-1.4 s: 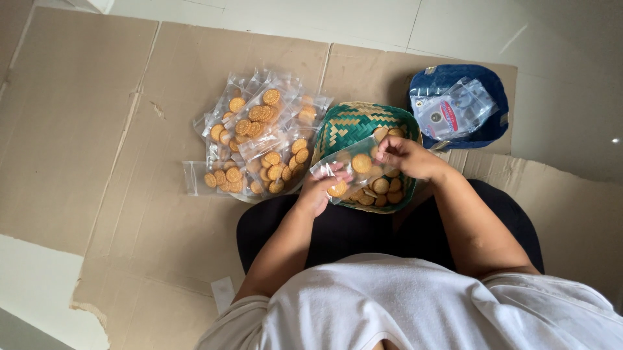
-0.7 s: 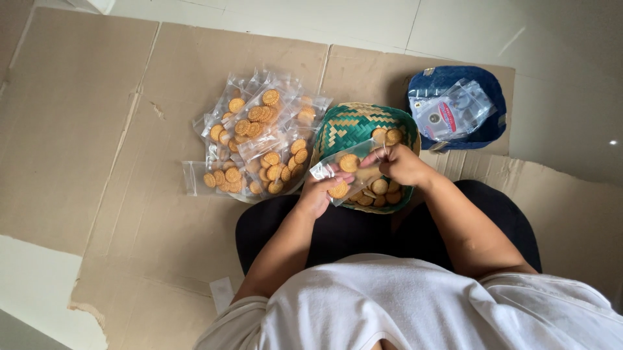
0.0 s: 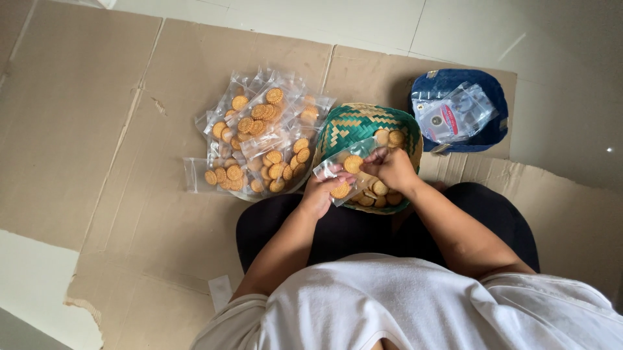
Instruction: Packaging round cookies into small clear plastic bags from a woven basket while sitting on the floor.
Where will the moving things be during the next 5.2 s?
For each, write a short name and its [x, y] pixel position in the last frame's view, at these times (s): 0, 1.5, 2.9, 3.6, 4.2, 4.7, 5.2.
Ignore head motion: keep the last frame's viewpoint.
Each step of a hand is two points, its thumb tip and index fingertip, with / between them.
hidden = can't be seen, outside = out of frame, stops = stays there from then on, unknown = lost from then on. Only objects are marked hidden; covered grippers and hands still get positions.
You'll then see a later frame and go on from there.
clear plastic bag of cookies: [348, 169] [342, 182] [339, 151] [348, 155] [350, 161] [350, 167] [350, 169]
round cookie: [353, 164] [332, 173] [324, 162] [328, 165] [332, 165] stops
round cookie: hidden hidden hidden [400, 119] [361, 163] [355, 173] [354, 178]
left hand: [343, 179]/[341, 165] [345, 177]/[343, 170] [326, 163]/[327, 157] [331, 166]/[332, 156] [334, 167]/[335, 158] [338, 169]/[336, 164] [337, 169]/[335, 165]
right hand: [361, 171]/[365, 163] [361, 187]/[353, 181] [375, 176]/[379, 180] [408, 118]/[417, 111] [388, 135]/[375, 145] [377, 176]/[365, 165] [379, 178]/[362, 170]

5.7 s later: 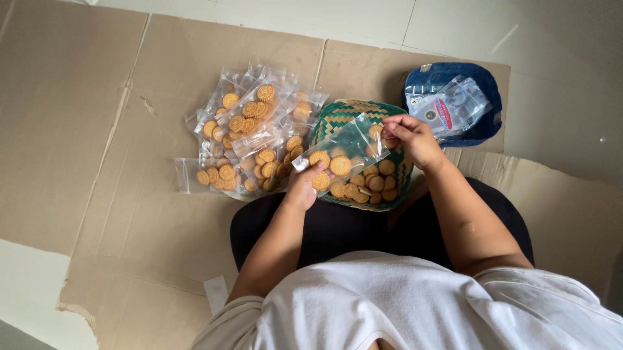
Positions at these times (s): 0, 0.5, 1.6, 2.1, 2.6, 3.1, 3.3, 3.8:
round cookie: hidden hidden [591, 55] [393, 122] [379, 140] [356, 150] stops
left hand: [321, 160]/[321, 156] [322, 160]/[321, 157] [321, 164]/[325, 152] [321, 164]/[323, 152] [326, 165]/[328, 154] [325, 163]/[327, 153] [331, 167]/[330, 155] [333, 166]/[333, 159]
right hand: [390, 125]/[385, 119] [370, 180]/[372, 175] [600, 75]/[622, 57] [400, 124]/[410, 114] [382, 139]/[388, 131] [379, 146]/[383, 139] [375, 163]/[373, 154] [370, 164]/[372, 144]

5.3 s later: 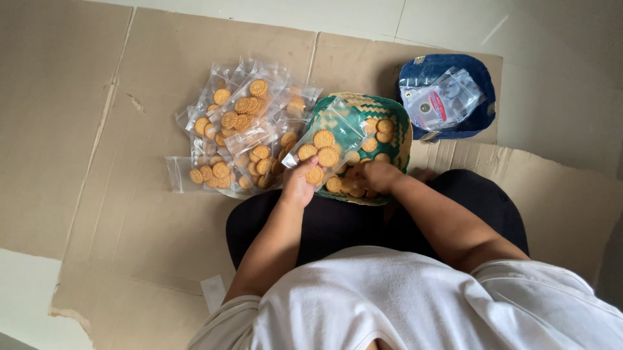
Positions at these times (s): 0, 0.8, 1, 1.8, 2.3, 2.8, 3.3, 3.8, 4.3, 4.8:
clear plastic bag of cookies: [325, 142] [331, 147] [337, 153] [340, 159] [340, 160] [342, 160] [362, 159] [350, 180] [355, 193] [353, 191]
round cookie: [308, 153] [311, 157] [315, 158] [319, 161] [321, 162] [323, 163] [346, 170] [341, 194] [354, 208] [349, 206]
round cookie: [328, 157] [332, 163] [335, 165] [339, 170] [340, 171] [341, 172] [365, 173] [357, 187] [364, 195] [359, 193]
round cookie: [324, 140] [329, 146] [334, 148] [340, 152] [342, 154] [345, 156] [363, 155] [345, 174] [347, 188] [343, 187]
round cookie: hidden [388, 122] [386, 125] [369, 151] [363, 159] [360, 165] [381, 155] [360, 167] [359, 176] [356, 175]
left hand: [317, 159]/[311, 153] [321, 161]/[314, 152] [324, 164]/[318, 153] [328, 167]/[322, 155] [330, 169]/[325, 157] [332, 169]/[327, 159] [316, 159]/[345, 165] [349, 179]/[348, 167] [346, 170]/[344, 165] [338, 163]/[337, 163]
right hand: [352, 188]/[353, 180] [395, 122]/[399, 115] [395, 121]/[399, 116] [375, 144]/[369, 140] [366, 163]/[366, 154] [366, 162]/[365, 154] [384, 149]/[385, 130] [358, 159]/[359, 124] [350, 160]/[351, 161] [347, 161]/[345, 162]

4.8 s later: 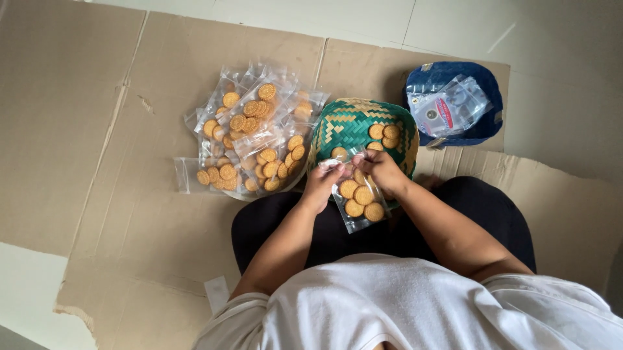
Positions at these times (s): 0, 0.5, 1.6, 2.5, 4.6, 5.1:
clear plastic bag of cookies: [358, 192] [358, 192] [357, 194] [352, 193] [344, 203] [351, 198]
round cookie: [354, 208] [354, 210] [349, 208] [343, 207] [336, 220] [342, 214]
round cookie: [364, 195] [365, 196] [360, 194] [355, 196] [348, 209] [354, 205]
round cookie: [349, 189] [349, 190] [346, 187] [342, 187] [336, 199] [341, 195]
round cookie: [361, 177] [361, 178] [358, 175] [356, 177] [350, 189] [355, 186]
left hand: [344, 164]/[343, 164] [343, 163]/[345, 164] [337, 159]/[338, 160] [335, 159]/[339, 160] [330, 172]/[333, 173] [339, 168]/[340, 168]
right hand: [353, 163]/[350, 164] [353, 158]/[350, 164] [352, 158]/[357, 160] [599, 202]/[602, 172] unknown

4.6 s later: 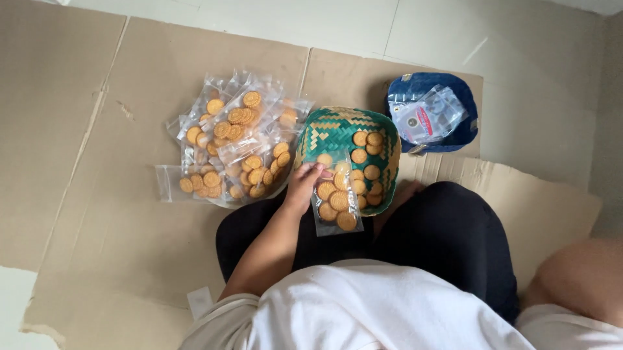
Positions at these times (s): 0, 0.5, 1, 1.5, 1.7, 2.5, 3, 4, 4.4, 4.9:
clear plastic bag of cookies: [336, 194] [342, 189] [348, 191] [347, 191] [347, 195] [347, 187] [344, 191] [346, 187] [351, 185] [354, 179]
round cookie: [328, 211] [334, 205] [346, 210] [340, 208] [340, 209] [340, 201] [337, 207] [341, 205] [347, 203] [347, 199]
round cookie: [340, 200] [346, 196] [356, 197] [352, 197] [352, 199] [351, 192] [350, 197] [352, 193] [357, 193] [360, 187]
round cookie: [327, 191] [332, 186] [341, 190] [338, 187] [340, 189] [339, 183] [338, 188] [339, 185] [344, 183] [347, 175]
round cookie: [341, 181] [347, 177] [354, 178] [354, 178] [355, 182] [354, 174] [353, 180] [353, 174] [359, 173] [362, 167]
left hand: [321, 164]/[323, 165] [330, 159]/[331, 159] [334, 162]/[339, 164] [335, 161]/[338, 160] [338, 165]/[338, 163] [332, 157]/[333, 157] [335, 162]/[334, 160] [328, 156]/[330, 160] [330, 157]/[338, 160] [355, 184]/[350, 180]

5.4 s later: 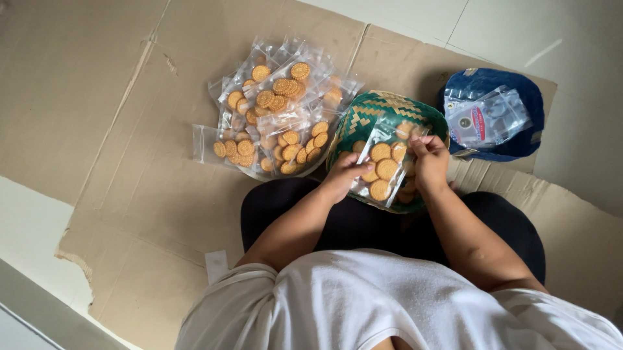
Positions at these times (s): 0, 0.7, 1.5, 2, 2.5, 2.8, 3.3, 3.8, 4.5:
clear plastic bag of cookies: [389, 162] [380, 131] [248, 91] [272, 94] [286, 89] [272, 95] stops
round cookie: [370, 172] [356, 139] [232, 102] [255, 99] hidden hidden hidden hidden hidden
round cookie: [387, 169] [375, 143] [248, 101] [270, 96] stops
round cookie: [381, 153] [377, 124] [245, 83] [273, 83] stops
round cookie: [399, 152] [395, 131] [263, 84] [287, 85] stops
left hand: [373, 166]/[372, 158] [339, 144]/[340, 136] [215, 110]/[209, 101] [245, 105]/[243, 92] [297, 97]/[294, 82] [379, 193]/[386, 183] [373, 188]/[380, 182] [368, 183]/[370, 162] [366, 180]/[371, 166]
right hand: [417, 134]/[417, 141] [430, 126]/[425, 129] [424, 129]/[418, 130] [412, 133]/[407, 136] [425, 132]/[424, 136] [518, 128]/[522, 119] [441, 123]/[448, 117] [440, 138]/[461, 118] [458, 136]/[462, 133]

